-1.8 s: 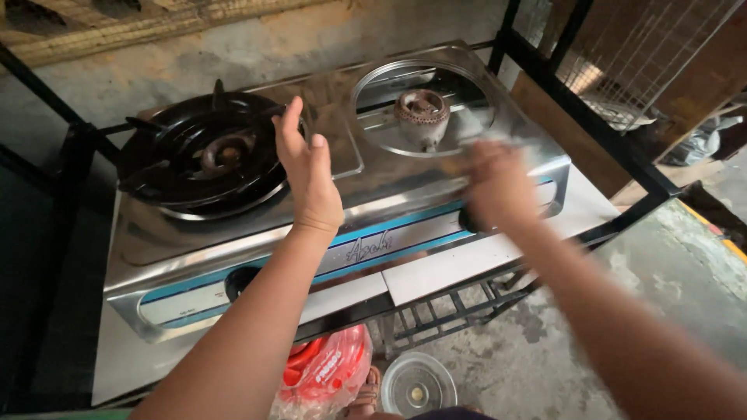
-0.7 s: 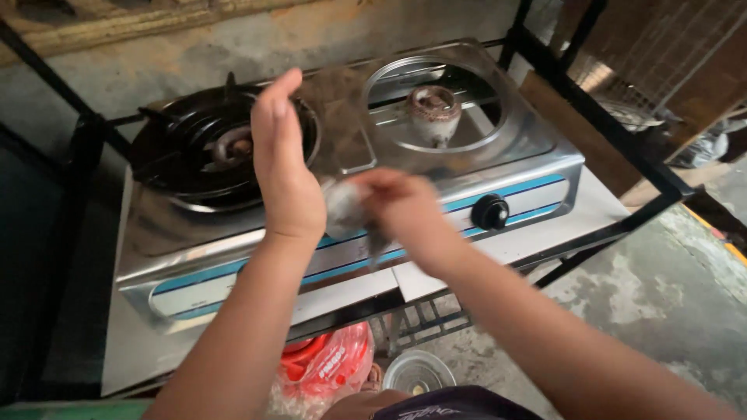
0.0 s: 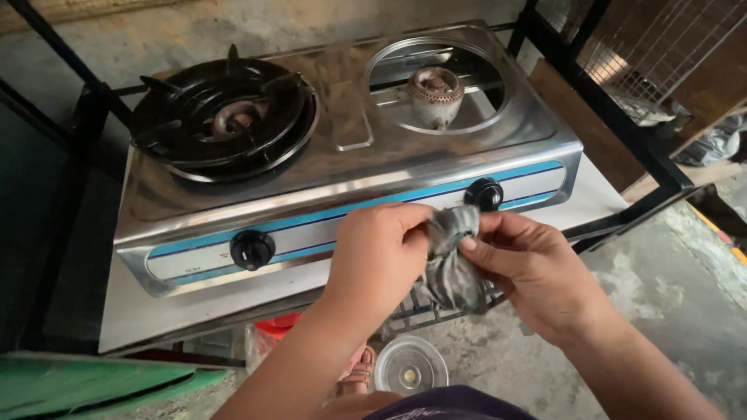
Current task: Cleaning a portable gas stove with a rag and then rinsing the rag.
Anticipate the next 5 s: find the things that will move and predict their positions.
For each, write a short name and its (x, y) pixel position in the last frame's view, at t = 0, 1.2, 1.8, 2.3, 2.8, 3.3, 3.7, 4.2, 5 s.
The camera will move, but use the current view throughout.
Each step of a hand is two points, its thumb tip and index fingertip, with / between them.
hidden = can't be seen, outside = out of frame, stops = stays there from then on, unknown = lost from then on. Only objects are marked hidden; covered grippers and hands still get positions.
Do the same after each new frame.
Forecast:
grey rag: (452, 259) (387, 239) (361, 242) (357, 230) (386, 216) (414, 202) (435, 192) (444, 183) (459, 168)
left hand: (425, 228)/(433, 223) (362, 198)/(386, 210) (203, 213)/(192, 194) (150, 226)/(126, 199) (204, 175)/(182, 144) (245, 133)/(225, 99) (302, 126)/(286, 86) (388, 132)/(365, 97) (395, 143)/(368, 97)
right hand: (475, 238)/(466, 223) (396, 260)/(390, 213) (347, 208)/(349, 168) (355, 197)/(367, 186) (273, 234)/(264, 183) (305, 193)/(316, 146) (438, 130)/(460, 105) (404, 170)/(422, 118) (474, 144)/(485, 116)

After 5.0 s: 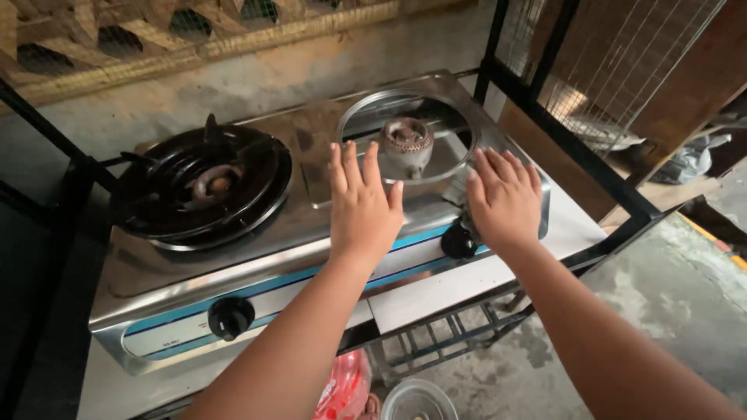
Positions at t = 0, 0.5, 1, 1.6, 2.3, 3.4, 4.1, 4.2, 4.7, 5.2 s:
grey rag: (462, 201) (525, 248) (488, 193) (583, 207) (625, 175) (629, 166) (561, 133) (583, 152) (673, 208) (514, 175)
left hand: (400, 184)/(371, 146) (402, 182)/(372, 146) (400, 184)/(370, 148) (405, 187)/(377, 148) (564, 194)/(557, 144) (587, 162)/(558, 123) (568, 177)/(545, 136) (566, 178)/(544, 136) (544, 166)/(537, 132) (488, 170)/(458, 132)
right hand: (474, 177)/(480, 151) (544, 239)/(563, 225) (494, 180)/(499, 152) (609, 198)/(611, 200) (642, 217)/(626, 174) (655, 201)/(636, 156) (573, 154)/(565, 127) (597, 174)/(583, 140) (698, 206)/(694, 191) (514, 143)/(522, 121)

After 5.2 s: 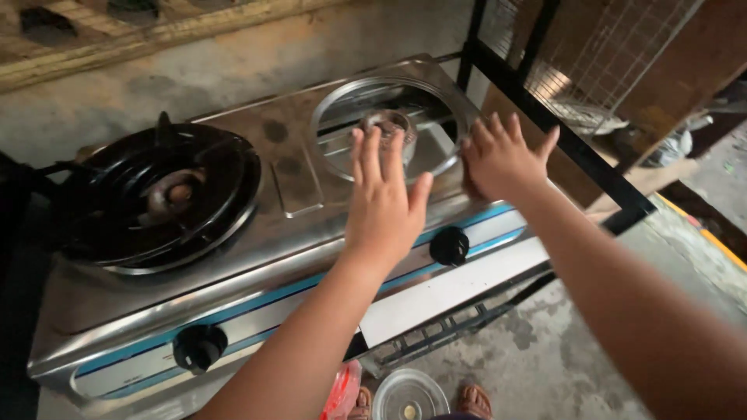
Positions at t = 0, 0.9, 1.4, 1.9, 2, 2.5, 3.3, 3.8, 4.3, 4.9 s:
grey rag: (469, 177) hidden hidden hidden hidden hidden (456, 204) (383, 222) (467, 169) (465, 177)
left hand: (427, 176)/(396, 133) (413, 159)/(383, 122) (325, 147)/(306, 125) (298, 186)/(277, 154) (294, 182)/(275, 150) (263, 175)/(262, 148) (289, 172)/(280, 150) (294, 176)/(297, 153) (302, 176)/(284, 154) (444, 156)/(443, 168)
right hand: (467, 143)/(478, 119) (465, 122)/(484, 97) (306, 255)/(283, 196) (440, 172)/(452, 139) (363, 198)/(373, 157) (476, 163)/(468, 135) (443, 171)/(444, 154) (309, 226)/(298, 172) (433, 175)/(419, 136) (492, 112)/(470, 120)

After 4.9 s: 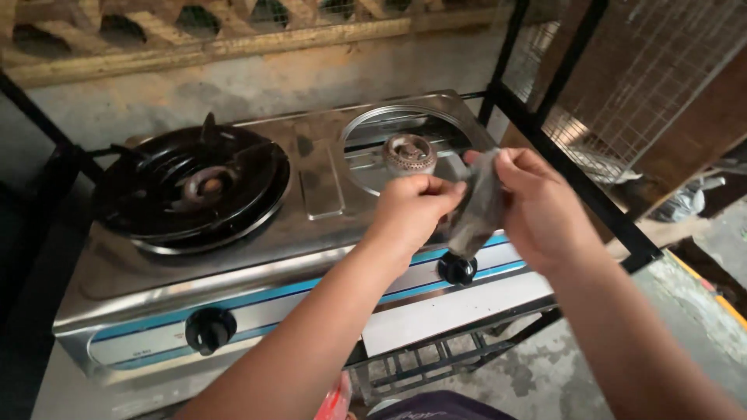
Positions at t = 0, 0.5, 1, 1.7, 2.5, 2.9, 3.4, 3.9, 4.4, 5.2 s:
grey rag: (479, 204) (498, 206) (463, 181) (385, 160) (316, 141) (344, 137) (381, 132) (374, 134) (431, 149) hidden
left hand: (461, 183)/(459, 195) (472, 192)/(467, 198) (380, 190)/(365, 158) (341, 172)/(314, 136) (341, 167)/(314, 131) (349, 169)/(319, 131) (319, 188)/(295, 156) (324, 185)/(308, 160) (316, 180)/(295, 144) (331, 191)/(306, 146)
right hand: (507, 148)/(487, 153) (498, 152)/(495, 160) (469, 192)/(472, 171) (379, 139)/(377, 126) (326, 155)/(318, 131) (342, 145)/(338, 128) (390, 129)/(389, 113) (383, 126)/(381, 115) (442, 168)/(441, 146) (328, 239)/(319, 181)

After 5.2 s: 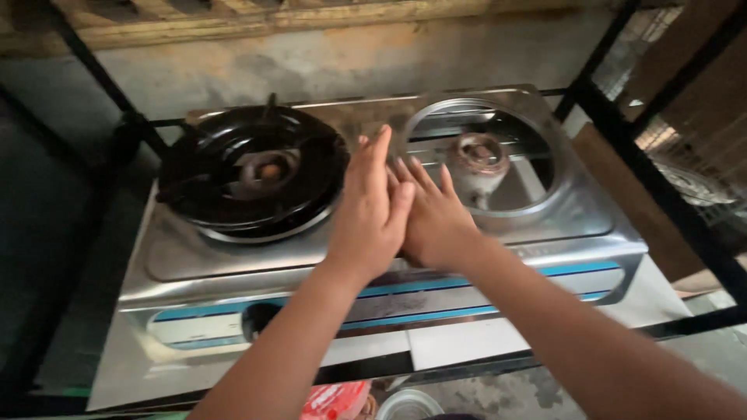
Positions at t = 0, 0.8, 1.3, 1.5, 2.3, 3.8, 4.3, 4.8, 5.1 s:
grey rag: hidden hidden hidden hidden (508, 182) hidden hidden (582, 161) (438, 192)
black round pan support: (254, 167) (247, 205) (256, 206) (260, 204) (385, 173) (475, 157) (473, 151) (487, 159) (487, 159)
left hand: (407, 186)/(381, 132) (326, 215)/(292, 191) (346, 244)/(299, 205) (349, 252)/(306, 220) (428, 284)/(422, 201) (509, 242)/(495, 185) (509, 225)/(492, 173) (476, 204)/(464, 168) (361, 187)/(353, 170)
right hand: (391, 232)/(385, 168) (362, 143)/(335, 122) (398, 157)/(370, 129) (389, 157)/(376, 127) (507, 146)/(497, 120) (540, 166)/(550, 157) (534, 168)/(548, 154) (573, 161)/(612, 130) (408, 217)/(419, 190)

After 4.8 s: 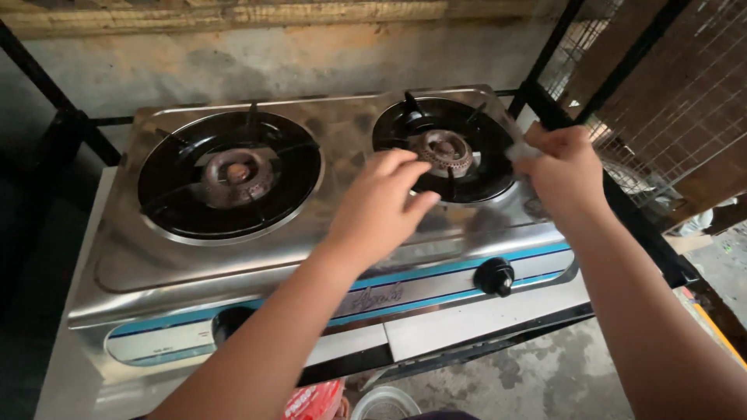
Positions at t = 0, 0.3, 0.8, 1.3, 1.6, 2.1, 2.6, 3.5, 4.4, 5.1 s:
grey rag: (525, 163) (399, 190) (338, 145) (357, 127) (319, 139) (335, 152) (292, 249) (390, 250) (489, 251) (397, 239)
left hand: (435, 199)/(423, 166) (325, 181)/(316, 164) (244, 218)/(222, 187) (234, 228)/(200, 193) (236, 226)/(205, 191) (241, 220)/(208, 185) (245, 212)/(212, 167) (114, 390)/(46, 348) (241, 277)/(220, 230) (177, 281)/(153, 236)
right hand: (517, 163)/(549, 137) (370, 213)/(380, 188) (328, 135)/(332, 109) (351, 136)/(333, 108) (332, 148)/(317, 127) (354, 164)/(339, 95) (273, 290)/(260, 272) (388, 263)/(384, 241) (477, 242)/(497, 231) (434, 241)/(452, 216)

